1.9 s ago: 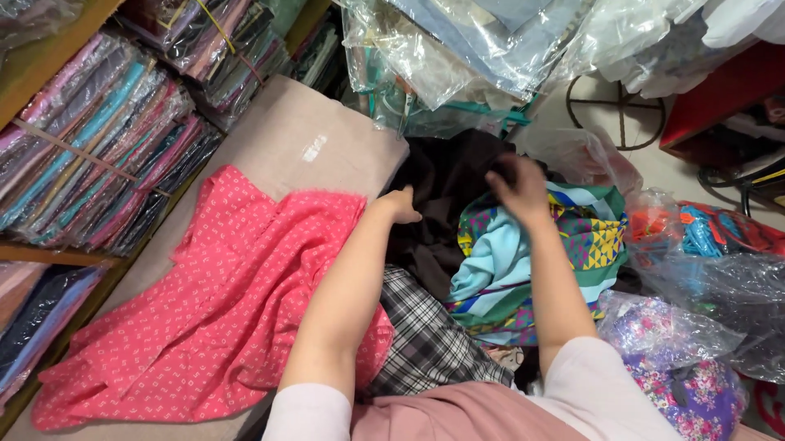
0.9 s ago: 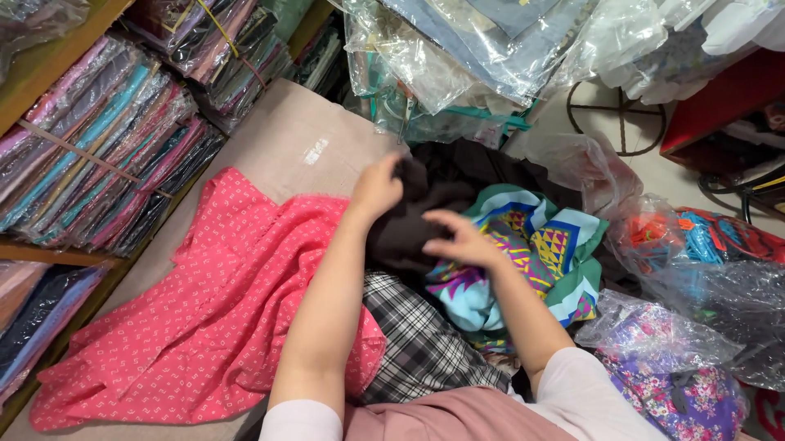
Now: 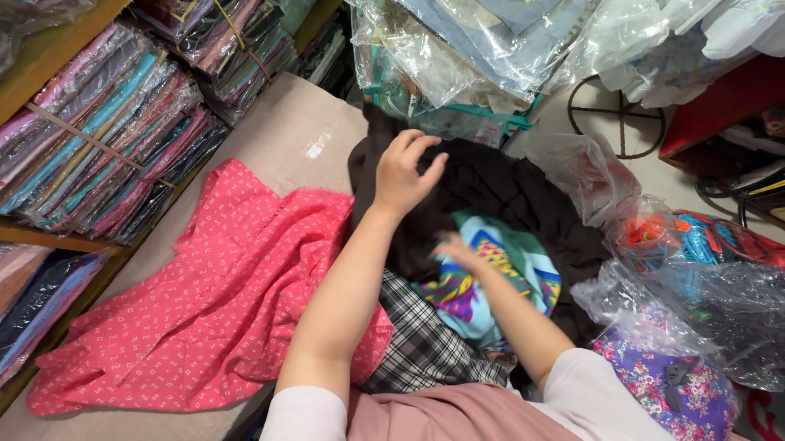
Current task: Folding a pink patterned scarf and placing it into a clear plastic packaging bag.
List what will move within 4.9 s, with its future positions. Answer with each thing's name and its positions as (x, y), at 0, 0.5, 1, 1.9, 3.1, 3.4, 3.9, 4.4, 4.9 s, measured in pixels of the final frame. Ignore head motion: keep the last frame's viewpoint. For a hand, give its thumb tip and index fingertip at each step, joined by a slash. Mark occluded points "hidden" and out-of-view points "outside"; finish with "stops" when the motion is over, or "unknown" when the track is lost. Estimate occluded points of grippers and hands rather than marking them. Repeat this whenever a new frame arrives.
pink patterned scarf: (227, 300) (227, 300) (227, 300) (222, 298) (233, 287) (224, 277) stops
dark brown cloth: (478, 196) (458, 193) (458, 189) (431, 173) (449, 188) (473, 202) (461, 202) (475, 205) (496, 219)
left hand: (444, 159)/(440, 142) (436, 224)/(423, 216) (388, 143)/(393, 141) (278, 231)/(250, 204) (367, 246)/(378, 222) (406, 236)/(411, 218) (417, 253)/(413, 227) (431, 220)/(450, 178) (428, 228)/(435, 192)
right hand: (435, 246)/(435, 239) (447, 270)/(436, 240) (418, 277)/(418, 227) (442, 221)/(449, 217) (429, 177)/(463, 144) (419, 254)/(420, 254) (486, 177)/(500, 161) (469, 241)/(476, 231) (465, 266)/(468, 251)

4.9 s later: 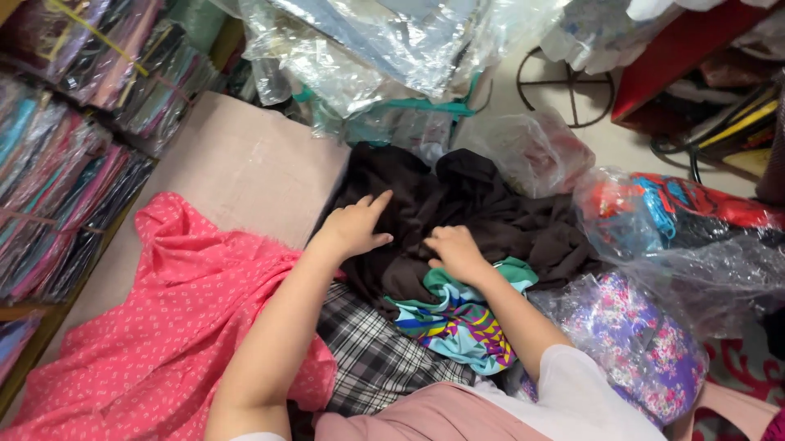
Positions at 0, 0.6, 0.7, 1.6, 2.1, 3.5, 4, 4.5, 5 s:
pink patterned scarf: (172, 331) (211, 327) (204, 331) (187, 346) (130, 382) (146, 370) (158, 357) (130, 379) (104, 376)
dark brown cloth: (448, 218) (377, 220) stops
left hand: (383, 236)/(386, 197) (188, 282)/(153, 256) (182, 294)/(137, 273) (178, 362)/(142, 350) (95, 392)/(63, 374) outside (99, 412)/(67, 392) outside outside
right hand: (432, 264)/(433, 249) (343, 234)/(337, 197) (314, 255)/(304, 215) (197, 233)/(182, 231) (117, 224)/(93, 220) (174, 241)/(151, 241) (150, 276)/(116, 262) (145, 258)/(141, 248) (161, 193)/(131, 192)

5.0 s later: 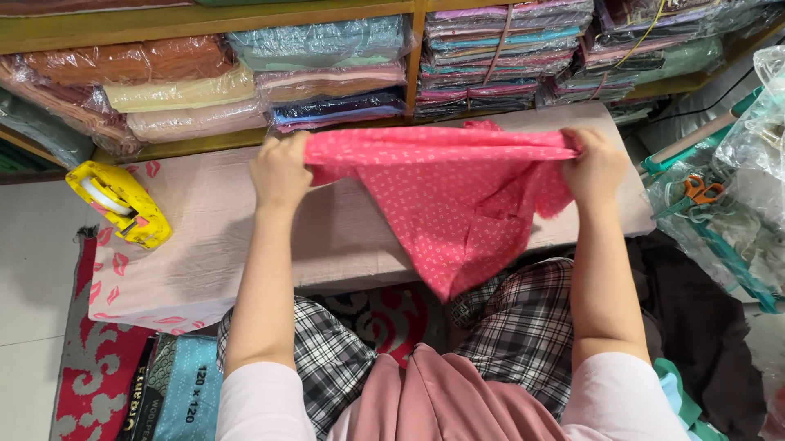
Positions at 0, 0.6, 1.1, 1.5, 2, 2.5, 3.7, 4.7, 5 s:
pink patterned scarf: (454, 196) (457, 167) (411, 84) (432, 196) (447, 182) (439, 187) (406, 130) (401, 218) (392, 213)
left hand: (300, 154)/(311, 139) (256, 123)/(264, 116) (189, 72)/(185, 49) (311, 239)/(335, 231) (376, 266)/(394, 245) (285, 162)/(283, 152) (74, 155)/(66, 145) (129, 278)/(123, 272) (153, 226)/(141, 224)
right hand: (565, 152)/(560, 135) (617, 100)/(611, 95) (637, 98)/(651, 81) (520, 209)/(510, 187) (412, 282)/(402, 249) (557, 244)/(549, 221) (744, 135)/(733, 135) (690, 258)/(699, 259) (666, 201)/(676, 197)

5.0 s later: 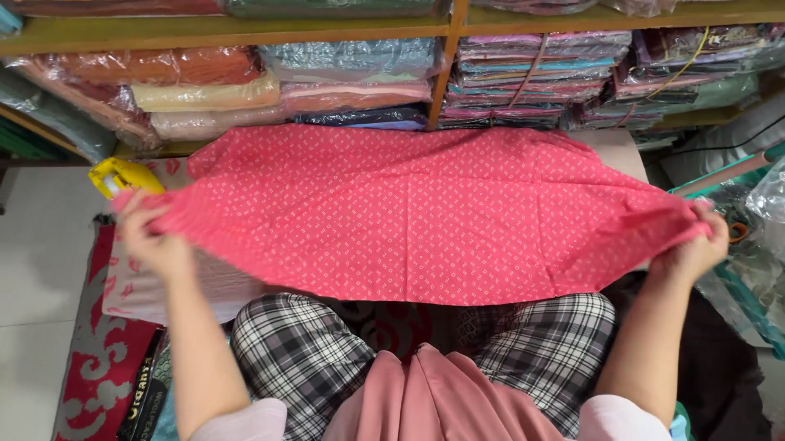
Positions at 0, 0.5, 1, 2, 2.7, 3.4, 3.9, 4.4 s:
pink patterned scarf: (411, 214) (416, 202) (417, 203) (418, 203) (417, 205) (460, 188) (524, 180) (499, 178)
left hand: (178, 216)/(167, 214) (413, 195)/(424, 207) (428, 197)/(428, 156) (439, 203)/(430, 152) (450, 207)/(455, 173) (416, 291)/(389, 268) (345, 213)/(343, 204) (275, 154)/(245, 168)
right hand: (690, 216)/(701, 213) (467, 179)/(473, 176) (445, 188)/(455, 169) (439, 188)/(446, 177) (458, 181)/(468, 181) (652, 72)/(654, 85) (773, 109)/(771, 120) outside

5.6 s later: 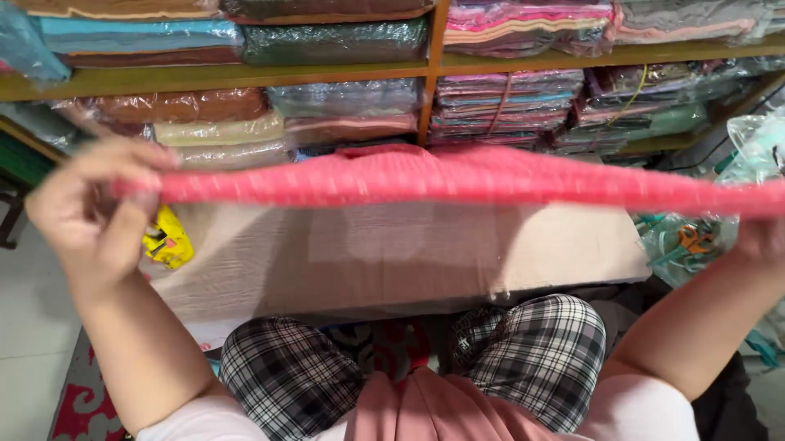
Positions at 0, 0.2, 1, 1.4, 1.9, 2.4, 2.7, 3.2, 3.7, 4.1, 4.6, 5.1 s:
pink patterned scarf: (442, 178) (438, 238) (437, 125) (437, 251) (431, 263) (406, 156) (446, 157) (440, 268) (442, 246) (433, 235) stops
left hand: (153, 187)/(150, 178) (162, 288)/(174, 268) (111, 130)/(110, 127) (220, 320)/(224, 306) (247, 358)/(251, 360) (187, 155)/(185, 149) (159, 194)/(153, 185) (250, 354)/(255, 346) (272, 259)/(274, 257) (313, 195)/(318, 187) (333, 208)/(334, 194) (332, 207)/(338, 197)
right hand: (759, 166)/(726, 166) (770, 185)/(754, 166) outside/(783, 95) (720, 274)/(728, 271) (687, 292)/(687, 289) (717, 118)/(709, 107) (779, 188)/(756, 165) (708, 303)/(716, 297) (629, 216)/(628, 211) (523, 183)/(528, 180) (475, 239)/(475, 235) (479, 234)/(479, 210)

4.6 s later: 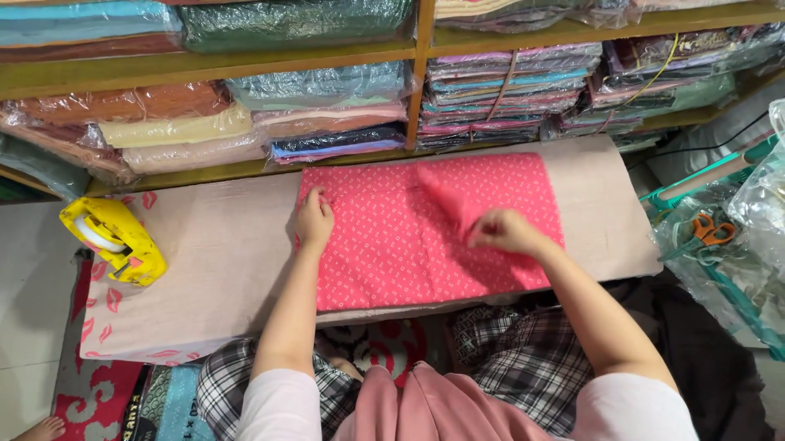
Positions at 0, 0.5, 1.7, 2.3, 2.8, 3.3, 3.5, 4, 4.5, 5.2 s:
right hand: (471, 241)/(471, 236) (476, 235)/(476, 209) (527, 175)/(539, 176) (539, 239)/(544, 237) (542, 264)/(553, 266) (547, 204)/(557, 207) (522, 181)/(537, 171) (536, 162)/(544, 161) (473, 266)/(475, 243) (496, 272)/(492, 271)

